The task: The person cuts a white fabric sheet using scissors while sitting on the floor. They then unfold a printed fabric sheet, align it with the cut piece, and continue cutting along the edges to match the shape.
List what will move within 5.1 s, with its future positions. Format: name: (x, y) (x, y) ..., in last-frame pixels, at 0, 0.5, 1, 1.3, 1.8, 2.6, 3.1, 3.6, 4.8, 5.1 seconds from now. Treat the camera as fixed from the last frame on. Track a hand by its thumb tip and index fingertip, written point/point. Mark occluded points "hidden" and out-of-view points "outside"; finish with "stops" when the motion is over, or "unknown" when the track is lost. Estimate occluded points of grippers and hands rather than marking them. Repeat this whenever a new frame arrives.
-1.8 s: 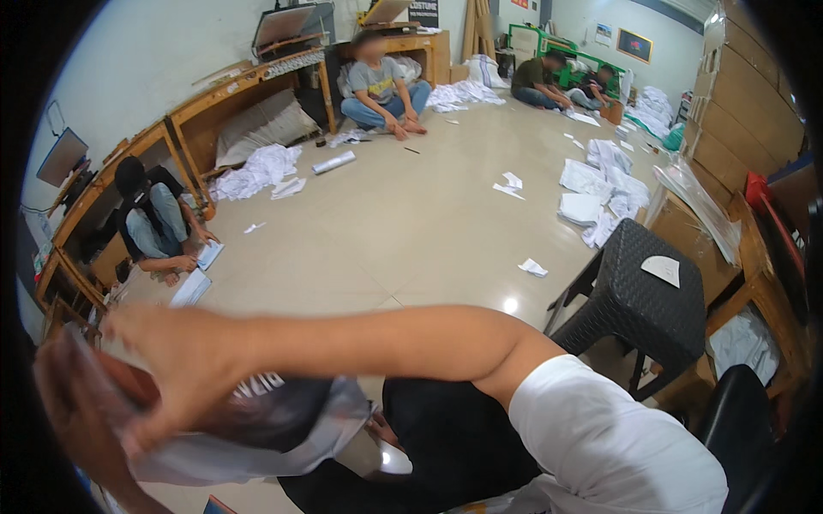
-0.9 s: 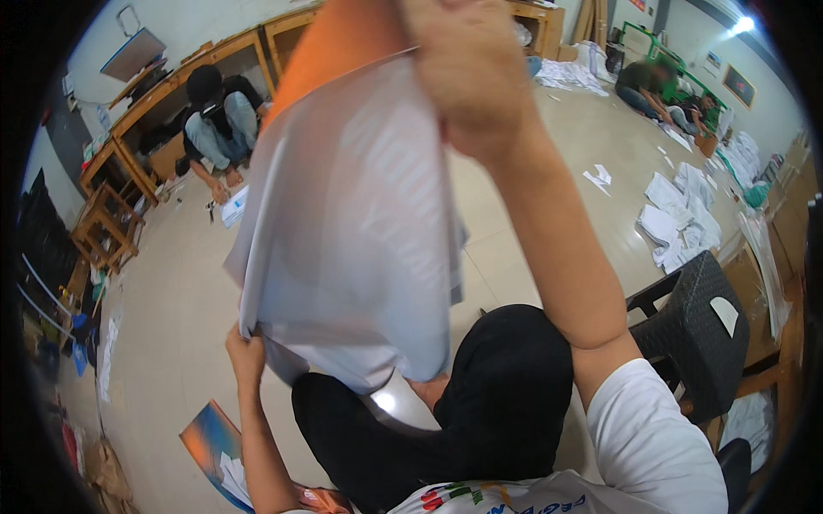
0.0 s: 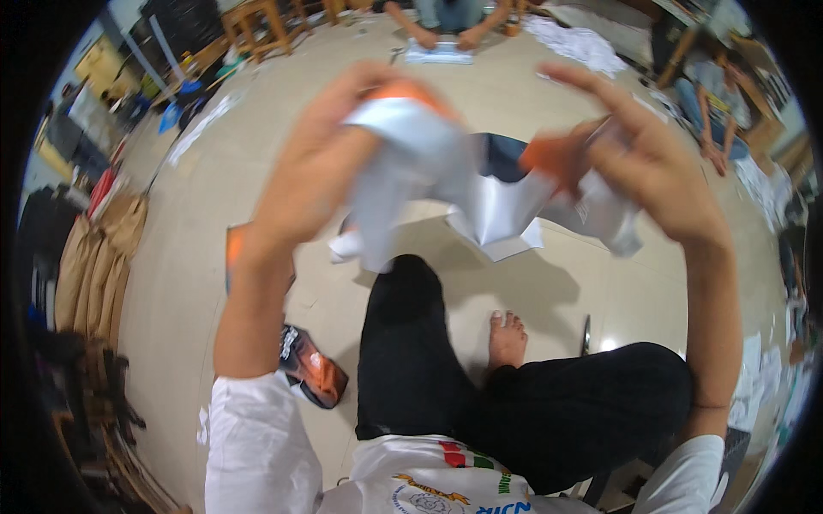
orange and white printed fabric piece: (482, 186) (560, 170) (495, 180) (488, 231) (544, 234) (628, 303) (632, 318) stops
blue and orange jersey panel with STORE print: (289, 347) (260, 316) (244, 319) (256, 309) (248, 257) (527, 234) (513, 267) (517, 270) (497, 262) (436, 247)
black pen: (696, 176) (696, 176) (696, 176) (696, 176) (696, 176) (696, 176) (681, 240) (656, 305) (604, 261) (596, 238)
stack of white paper sheets: (599, 82) (599, 82) (599, 82) (599, 82) (599, 82) (599, 82) (599, 82) (599, 82) (599, 82) (601, 225)
left hand: (374, 120)/(401, 84) (279, 294)/(243, 285) (242, 347)/(247, 341) (208, 323)/(216, 322) (197, 203)/(190, 191) (495, 266)/(505, 256) (479, 292)/(476, 272) (480, 251)/(475, 250) (436, 228)/(428, 224) (305, 180)/(300, 183)
right hand: (586, 151)/(548, 115) (604, 86)/(581, 63) (519, 143)/(509, 142) (530, 227)/(543, 201) (576, 245)/(582, 243) (653, 331)/(663, 328) (652, 293)/(651, 288) (657, 305)/(660, 299) (600, 259)/(609, 263) (585, 234)/(602, 238)

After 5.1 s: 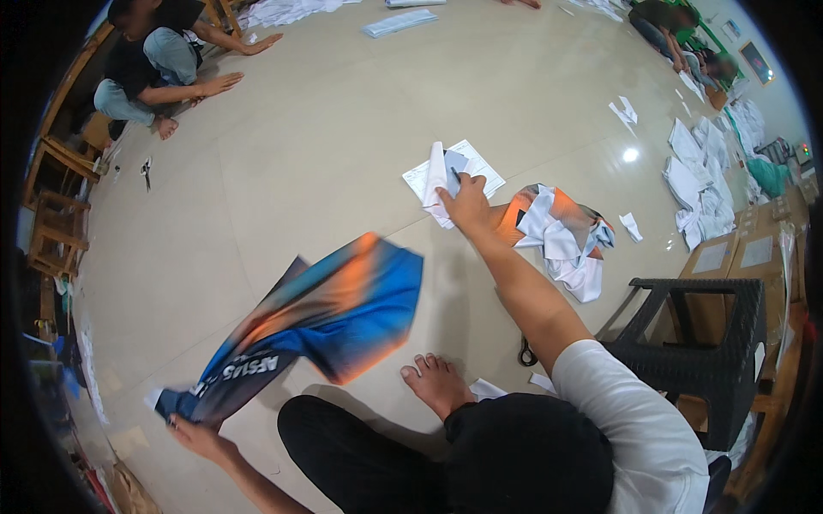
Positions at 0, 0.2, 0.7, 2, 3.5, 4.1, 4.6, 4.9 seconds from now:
blue and orange jersey panel with STORE print: (315, 328) (273, 345) (247, 344) (243, 455) hidden (76, 428) (160, 380) (284, 326)
black pen: (457, 176) (476, 169) (514, 180) outside (188, 208) (353, 273) (539, 52) (516, 149)
stack of white paper sheets: (450, 177) (464, 170) (513, 163) (523, 166) stops
left hand: (172, 410)/(174, 404) (177, 423)/(180, 420) (191, 395)/(185, 387) (117, 448)/(109, 425) unknown
right hand: (441, 190)/(463, 177) (465, 180)/(482, 166) (501, 187)/(512, 173) (342, 107)/outside (141, 415)/(98, 283) (335, 334)/(335, 324) (532, 93)/(524, 79) (478, 278)/(473, 263)

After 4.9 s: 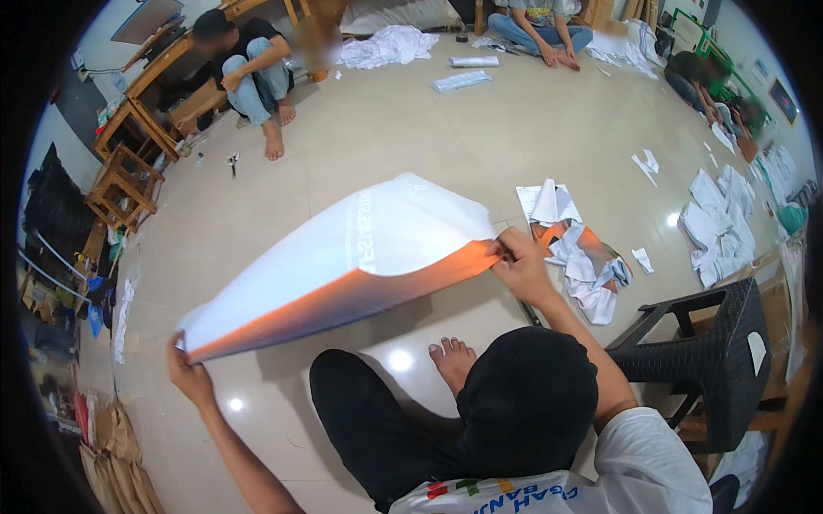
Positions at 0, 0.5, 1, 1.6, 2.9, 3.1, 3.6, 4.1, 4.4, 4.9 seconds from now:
blue and orange jersey panel with STORE print: (354, 263) (376, 278) (373, 267) (356, 247) (359, 287) (363, 286) (371, 308) (372, 308) (376, 303) (375, 296)
black pen: (525, 195) (506, 269) (483, 231) (502, 159) (490, 256) (488, 247) (498, 275) (481, 259) (461, 227) (462, 236)
left hand: (190, 355)/(181, 333) (283, 366)/(271, 359) (273, 310)/(263, 314) (179, 277)/(190, 271) (234, 344)/(240, 349) (237, 337)/(242, 338) (246, 370)/(253, 374) (258, 342)/(250, 339) (351, 277)/(340, 271) (347, 262)/(342, 263)
right hand: (495, 258)/(493, 247) (496, 276)/(503, 273) (475, 240)/(483, 238) (478, 164)/(492, 158) (473, 268)/(485, 271) (471, 257)/(481, 260) (486, 288)/(495, 289) (475, 269)/(481, 267) (456, 240)/(460, 238) (457, 239)/(461, 237)

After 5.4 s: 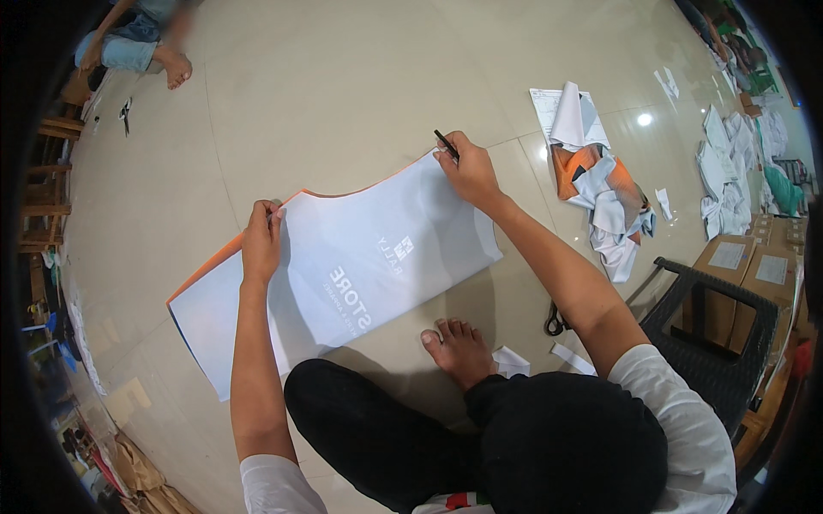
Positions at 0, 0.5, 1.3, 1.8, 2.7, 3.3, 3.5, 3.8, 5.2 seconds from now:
black pen: (446, 145) (448, 146) (455, 141) (460, 136) (488, 227) (488, 246) (523, 266) (752, 422) (531, 243)
curved white paper template: hidden hidden hidden hidden (762, 384) (762, 384) (762, 384) (762, 384) (471, 238)
left hand: (277, 208)/(272, 213) (280, 205)/(273, 209) (279, 204)/(273, 204) (282, 204)/(270, 198) (443, 248)/(423, 208) (449, 256)/(432, 214) (443, 256)/(426, 215) (440, 252)/(424, 212) (423, 248)/(407, 219)
right hand: (437, 154)/(444, 146) (441, 152)/(445, 147) (438, 151)/(448, 144) (438, 152)/(450, 144) (480, 235)/(492, 219) (483, 255)/(494, 243) (522, 274)/(533, 264) (754, 394)/(761, 391) (498, 246)/(500, 242)

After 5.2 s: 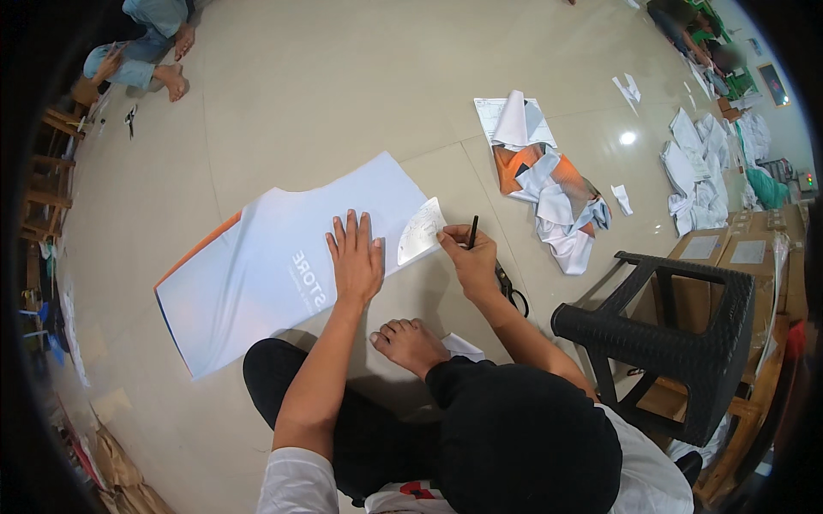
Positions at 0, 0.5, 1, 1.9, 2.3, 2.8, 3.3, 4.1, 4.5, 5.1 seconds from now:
black pen: (473, 233) (456, 243) (459, 241) (459, 241) (459, 242) (449, 245) (451, 244) (445, 245) (450, 240) (450, 212)
left hand: (376, 241)/(363, 216) (415, 266)/(405, 240) (420, 265)/(411, 241) (417, 265)/(407, 242) (417, 264)/(408, 242) (418, 264)/(410, 243) (417, 264)/(410, 243) (428, 283)/(421, 251) (443, 286)/(425, 253) (455, 284)/(426, 253)

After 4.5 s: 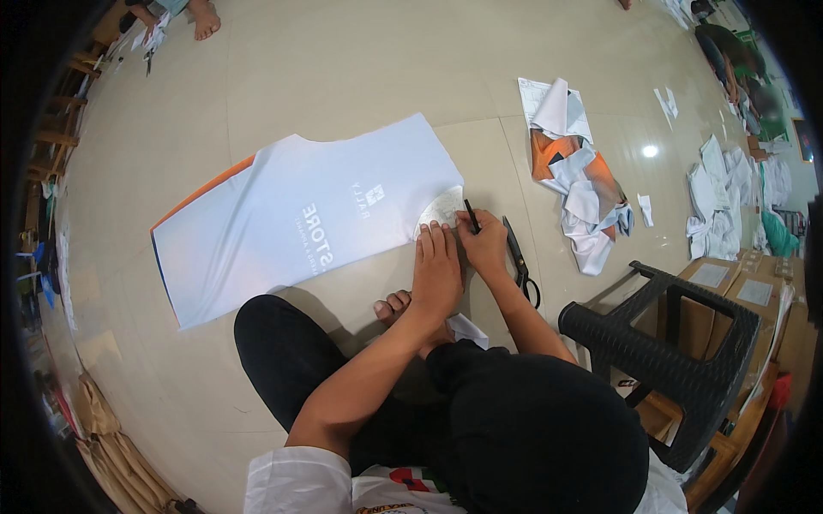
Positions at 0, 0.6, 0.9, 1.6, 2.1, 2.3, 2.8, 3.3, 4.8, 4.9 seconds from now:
black pen: (472, 216) (479, 187) (432, 219) (422, 214) (419, 217) (436, 191) (501, 168) (462, 187) hidden hidden
curved white paper template: (441, 211) (441, 211) (448, 200) (441, 208) (440, 209) (436, 216) (443, 210) (442, 215) (732, 359) (731, 359)
left hand: (456, 263)/(444, 226) (470, 263)/(445, 226) (472, 265)/(452, 227) (472, 266)/(450, 231) (473, 267)/(448, 230) (473, 265)/(446, 227) (472, 265)/(444, 227) (405, 227)/(405, 192) (326, 171)/(322, 141) (324, 168)/(322, 140)
right hand: (461, 220)/(463, 214) (464, 194)/(462, 195) (424, 219)/(425, 222) (415, 218)/(419, 219) (413, 220)/(417, 221) (431, 194)/(431, 195) (496, 161)/(491, 170) (441, 221)/(461, 188) (738, 379)/(738, 373) (738, 378)/(738, 373)

